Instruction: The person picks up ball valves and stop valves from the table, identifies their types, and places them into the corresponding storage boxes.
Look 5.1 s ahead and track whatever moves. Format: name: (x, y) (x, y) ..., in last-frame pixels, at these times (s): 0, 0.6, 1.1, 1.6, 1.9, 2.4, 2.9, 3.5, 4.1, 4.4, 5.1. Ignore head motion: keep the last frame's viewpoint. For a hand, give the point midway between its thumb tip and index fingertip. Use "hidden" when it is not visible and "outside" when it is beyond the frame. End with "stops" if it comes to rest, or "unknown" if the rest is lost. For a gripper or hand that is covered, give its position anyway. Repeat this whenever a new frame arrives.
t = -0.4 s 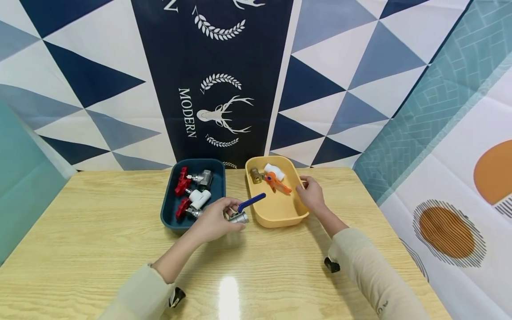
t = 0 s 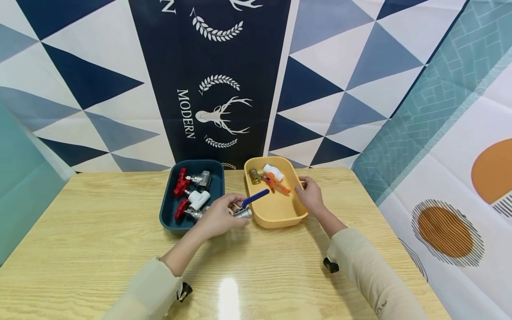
metal ball valve with blue handle: (243, 209) (252, 202) (260, 196) (266, 192) (267, 192) (269, 191) (272, 193) (273, 196) (274, 199) (274, 201) (277, 204)
left hand: (257, 211) (264, 204) (274, 198) (280, 192) (283, 194) (284, 193) (285, 196) (283, 198) (285, 202) (285, 204) (288, 208)

